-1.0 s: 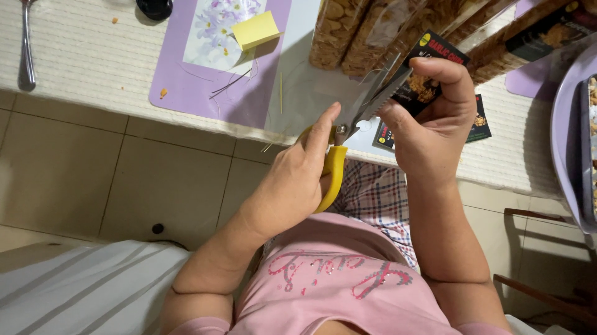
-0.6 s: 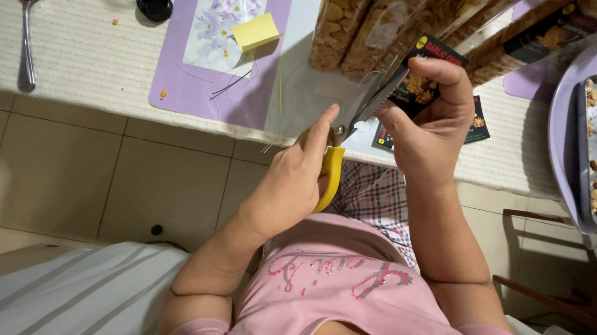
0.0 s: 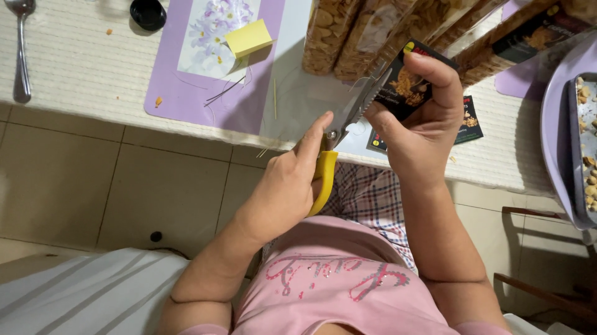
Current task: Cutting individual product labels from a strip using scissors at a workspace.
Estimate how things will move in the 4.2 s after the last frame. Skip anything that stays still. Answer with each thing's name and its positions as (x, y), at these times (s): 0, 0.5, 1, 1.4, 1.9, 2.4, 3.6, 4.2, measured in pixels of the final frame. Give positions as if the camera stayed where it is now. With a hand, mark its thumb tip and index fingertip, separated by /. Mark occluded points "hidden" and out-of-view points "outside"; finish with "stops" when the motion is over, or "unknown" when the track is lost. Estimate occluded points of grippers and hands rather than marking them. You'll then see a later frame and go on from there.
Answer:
black product label: (409, 83) (410, 83) (409, 82) (407, 83) (404, 85) (403, 86) (392, 89) (386, 93)
right hand: (374, 104)/(410, 64) (369, 104)/(414, 59) (373, 105)/(421, 54) (372, 104)/(418, 55) (370, 106)/(413, 58) (367, 105)/(409, 59) (364, 110)/(410, 55) (356, 112)/(400, 61)

